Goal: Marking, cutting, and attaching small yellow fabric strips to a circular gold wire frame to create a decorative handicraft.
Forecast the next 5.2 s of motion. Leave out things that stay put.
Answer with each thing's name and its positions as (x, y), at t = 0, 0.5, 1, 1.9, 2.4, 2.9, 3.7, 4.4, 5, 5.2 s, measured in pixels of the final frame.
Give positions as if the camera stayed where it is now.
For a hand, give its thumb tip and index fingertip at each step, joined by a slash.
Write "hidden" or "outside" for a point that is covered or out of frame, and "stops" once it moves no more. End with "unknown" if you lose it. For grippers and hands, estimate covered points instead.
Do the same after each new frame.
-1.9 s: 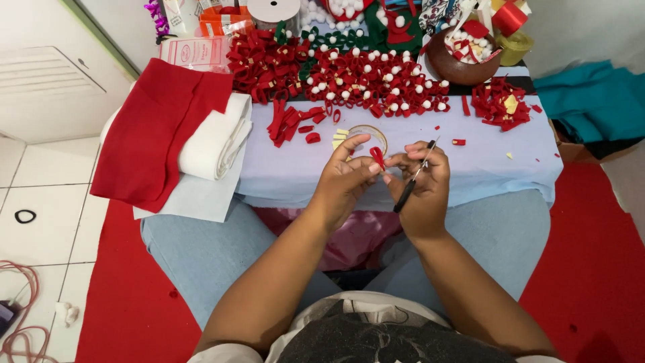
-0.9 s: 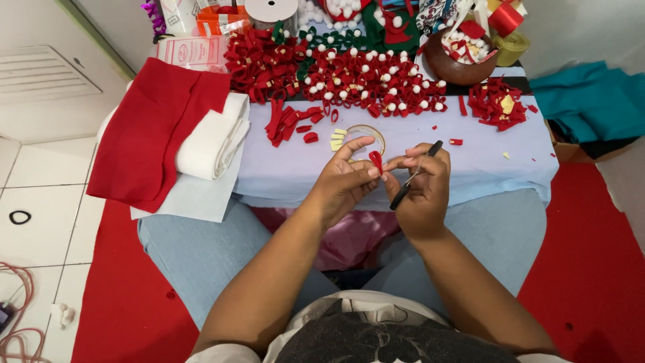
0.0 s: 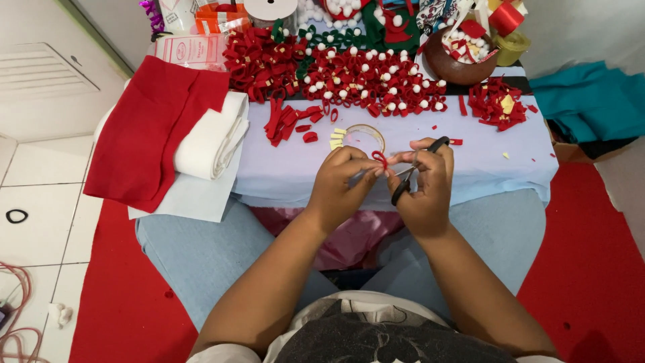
black-handled scissors: (414, 168) (411, 167) (401, 173) (383, 177) (384, 179) (382, 177) (412, 179) (398, 193) (359, 219) (359, 219)
small red felt loop: (380, 158) (374, 152) (370, 144) (373, 144) (369, 146) (370, 146) (385, 161) (359, 143) (342, 130) hidden
left hand: (380, 168)/(384, 164) (378, 165)/(372, 158) (363, 154)/(363, 154) (364, 156)/(365, 154) (364, 156)/(365, 154) (363, 156)/(364, 153) (378, 169)/(374, 168) (351, 150)/(351, 148) (329, 143)/(331, 138) (288, 126)/(289, 122)
right hand: (388, 164)/(408, 156) (390, 168)/(404, 157) (372, 172)/(398, 155) (367, 187)/(381, 171) (368, 189)/(378, 173) (367, 186)/(379, 172) (382, 169)/(404, 165) (381, 196)/(388, 185) (354, 225)/(352, 214) (352, 226)/(353, 214)

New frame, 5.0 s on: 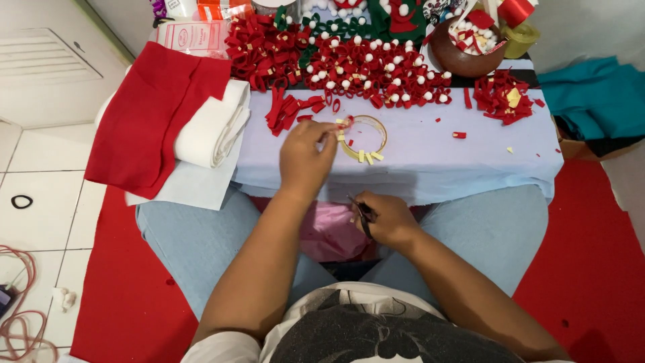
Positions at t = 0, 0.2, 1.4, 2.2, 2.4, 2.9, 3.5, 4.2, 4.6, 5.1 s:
black-handled scissors: (362, 213) (362, 213) (402, 191) (410, 191) (410, 191) (410, 197) (409, 195) (402, 196) (402, 200) (400, 214)
gold ring (tape roll) with yellow strips: (365, 136) (365, 136) (368, 137) (358, 168) (361, 174) (358, 174) (358, 173) (353, 170) (352, 169) (358, 168)
left hand: (333, 136)/(335, 130) (292, 117)/(293, 113) (348, 153)/(342, 167) (347, 152)/(340, 151) (349, 152)/(351, 150) (354, 151)/(353, 153) (354, 150)/(354, 152) (348, 149)/(347, 147) (350, 148)/(348, 148) (352, 143)/(352, 150)
right hand: (356, 219)/(355, 208) (354, 220)/(356, 208) (382, 198)/(388, 184) (398, 207)/(404, 193) (396, 210)/(402, 195) (394, 211)/(399, 202) (393, 209)/(397, 201) (388, 211)/(395, 203) (387, 212)/(389, 207) (395, 212)/(390, 223)

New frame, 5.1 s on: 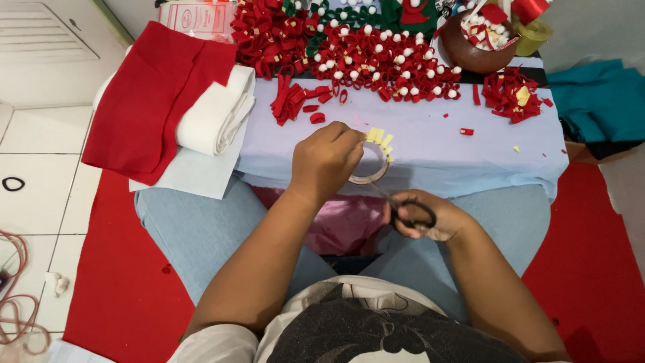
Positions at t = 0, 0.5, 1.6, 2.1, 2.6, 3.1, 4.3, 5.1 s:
black-handled scissors: (401, 209) (418, 192) (418, 184) (404, 190) (403, 190) (413, 194) (409, 197) (407, 199)
left hand: (357, 135)/(357, 141) (360, 143)/(361, 149) (360, 147)/(361, 149) (346, 143)/(344, 139) (348, 140)/(347, 138) (352, 138)/(352, 136) (346, 140)/(345, 137) (346, 142)/(343, 138)
right hand: (397, 207)/(390, 218) (402, 207)/(404, 195) (405, 198)/(407, 187) (393, 203)/(393, 194) (386, 202)/(390, 197) (412, 183)/(399, 199) (405, 194)/(396, 203) (403, 204)/(393, 207)

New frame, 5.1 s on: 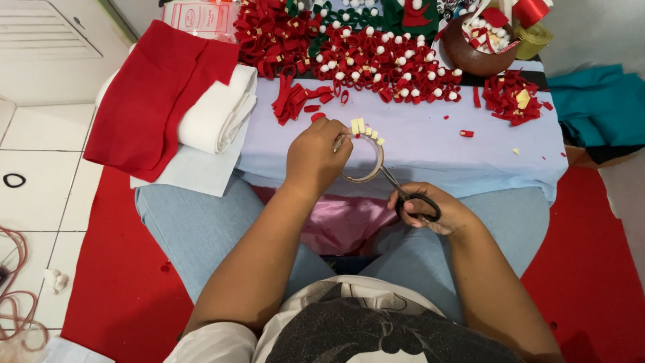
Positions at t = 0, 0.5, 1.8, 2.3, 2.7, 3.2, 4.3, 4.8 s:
black-handled scissors: (407, 198) (407, 197) (408, 200) (399, 206) (404, 206) (406, 200) (393, 195) (390, 195)
gold ring (tape roll) with yellow strips: (360, 157) (362, 156) (360, 162) (359, 161) (365, 160) (360, 142) (391, 120) (391, 120)
left hand: (347, 140)/(345, 137) (349, 142)/(347, 135) (350, 146)/(346, 143) (348, 147)/(343, 143) (349, 147)/(348, 144) (336, 135)/(335, 130) (391, 148)/(394, 149) (379, 152)/(383, 152)
right hand: (403, 203)/(393, 206) (411, 197)/(392, 208) (416, 203)/(394, 207) (399, 208)/(384, 212) (414, 206)/(386, 214) (419, 199)/(387, 203) (379, 207)/(373, 192) (376, 206)/(370, 193)

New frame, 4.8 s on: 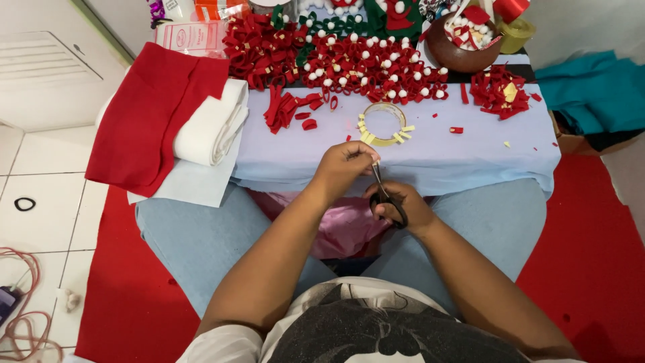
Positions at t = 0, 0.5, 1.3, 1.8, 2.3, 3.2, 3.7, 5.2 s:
black-handled scissors: (385, 198) (386, 199) (383, 205) (463, 156) (467, 117) (475, 113) stops
small yellow tape piece: (375, 162) (377, 163) (371, 158) (328, 141) (333, 134) hidden hidden hidden
left hand: (372, 156)/(377, 156) (356, 139)/(359, 132) (367, 158)/(372, 153) (322, 148)/(327, 142) (324, 140)/(329, 138) (328, 136)/(333, 129) (276, 102)/(273, 101) (352, 112)/(353, 102)
right hand: (374, 210)/(368, 197) (374, 209)/(369, 196) (368, 226)/(366, 201) (432, 156)/(465, 133) (466, 133)/(486, 111) (344, 135)/(350, 139) (353, 133)/(359, 119) (357, 109)/(365, 74)

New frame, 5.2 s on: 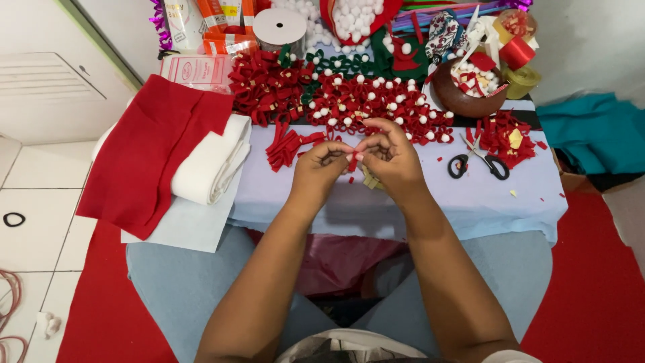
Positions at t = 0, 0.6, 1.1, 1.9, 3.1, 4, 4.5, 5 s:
small red felt strip: (353, 161) (352, 162) (339, 152) (340, 152) (341, 154) (331, 152) (337, 155) (338, 153)
left hand: (352, 159)/(353, 150) (350, 160)/(350, 147) (337, 151)/(330, 135) (335, 155)/(328, 136) (344, 159)/(332, 134) (336, 154)/(322, 132) (342, 157)/(326, 132) (341, 155)/(320, 132)
right hand: (357, 158)/(366, 123) (359, 158)/(366, 127) (349, 163)/(357, 128) (349, 159)/(371, 117) (352, 161)/(366, 121) (343, 158)/(345, 156) (348, 155)/(349, 153) (346, 150)/(353, 153)

